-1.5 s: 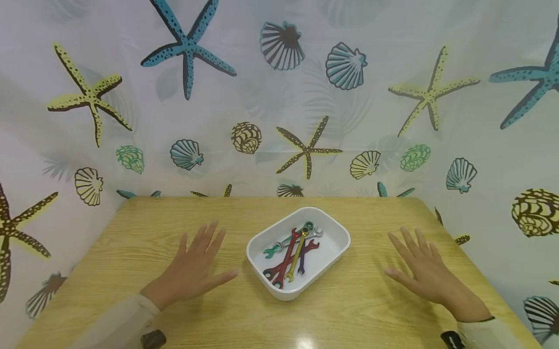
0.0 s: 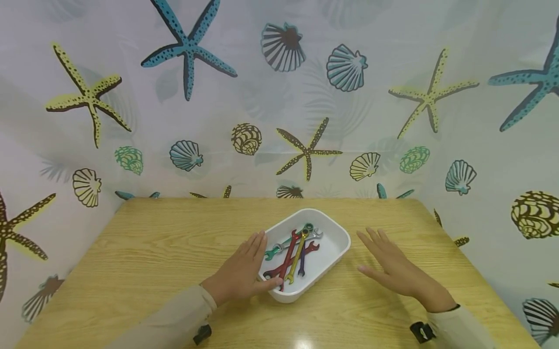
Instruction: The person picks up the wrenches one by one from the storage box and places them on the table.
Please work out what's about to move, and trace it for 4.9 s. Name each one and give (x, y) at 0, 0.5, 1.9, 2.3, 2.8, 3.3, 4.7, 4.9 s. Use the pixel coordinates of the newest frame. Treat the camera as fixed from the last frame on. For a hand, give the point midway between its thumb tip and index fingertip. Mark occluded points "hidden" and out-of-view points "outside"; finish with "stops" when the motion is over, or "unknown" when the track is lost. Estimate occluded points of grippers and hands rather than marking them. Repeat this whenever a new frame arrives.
red-orange combination wrench: (287, 259) (287, 259) (287, 262) (286, 263) (287, 265) (288, 263) (354, 224) (364, 233)
right hand: (355, 245) (315, 241) (286, 261) (287, 262) (286, 261) (288, 256) (348, 218) (356, 222)

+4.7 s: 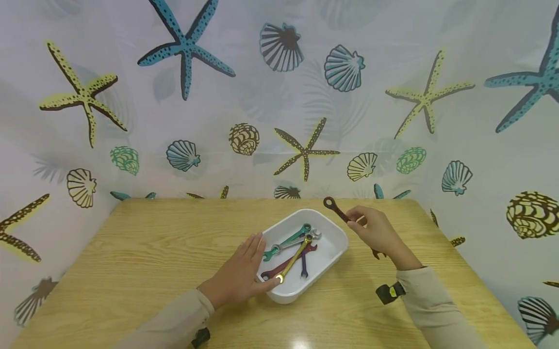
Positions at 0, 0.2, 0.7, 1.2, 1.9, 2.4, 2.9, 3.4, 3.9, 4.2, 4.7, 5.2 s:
red-orange combination wrench: (352, 224) (362, 233) (365, 252) (363, 259) stops
right hand: (345, 219) (353, 223) (359, 240) (358, 247) (359, 251) (360, 251) (359, 250) (359, 248) (346, 225) (312, 227) (290, 249) (293, 256)

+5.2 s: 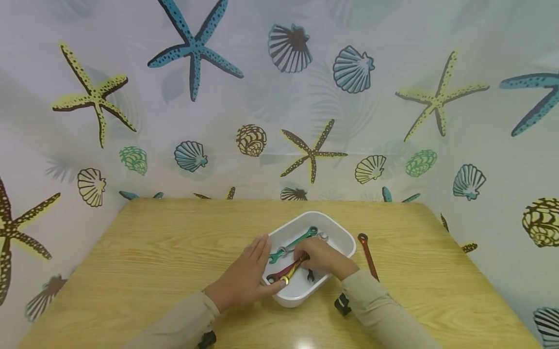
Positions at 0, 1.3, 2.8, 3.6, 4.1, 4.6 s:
gold combination wrench: (298, 264) (298, 261) (326, 227) (384, 233) (389, 252) (387, 260)
right hand: (299, 259) (296, 256) (324, 226) (379, 224) (383, 243) (382, 251)

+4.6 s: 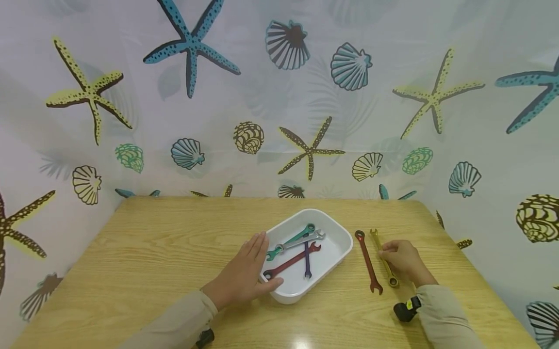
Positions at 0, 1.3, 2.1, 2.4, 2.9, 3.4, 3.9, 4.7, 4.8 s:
right hand: (378, 248) (378, 252) (378, 251) (371, 241) (330, 228) (300, 234) (294, 238) stops

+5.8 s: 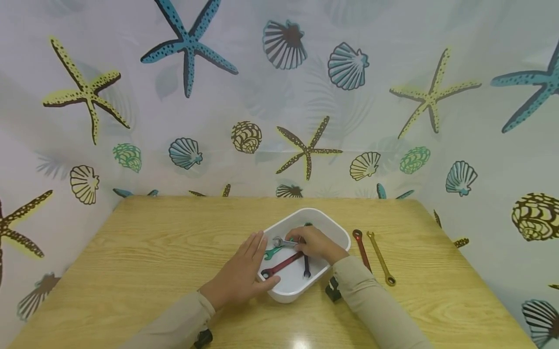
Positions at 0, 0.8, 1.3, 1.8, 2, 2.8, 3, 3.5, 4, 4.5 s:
silver open-end wrench: (299, 245) (300, 241) (304, 234) (341, 220) (363, 223) (401, 249) (401, 253) (397, 256) stops
right hand: (291, 240) (291, 237) (295, 227) (330, 211) (351, 212) (388, 232) (390, 237) (386, 241) stops

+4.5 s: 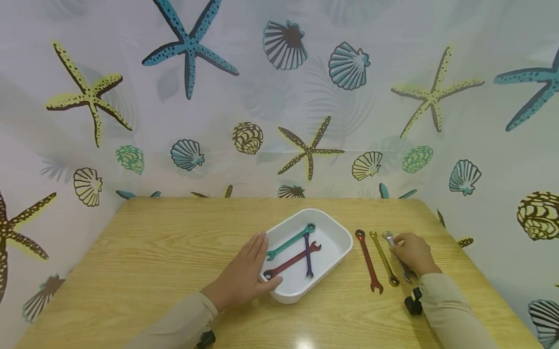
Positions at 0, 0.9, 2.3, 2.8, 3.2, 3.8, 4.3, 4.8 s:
right hand: (388, 242) (388, 241) (323, 224) (289, 236) (288, 240) (291, 245) stops

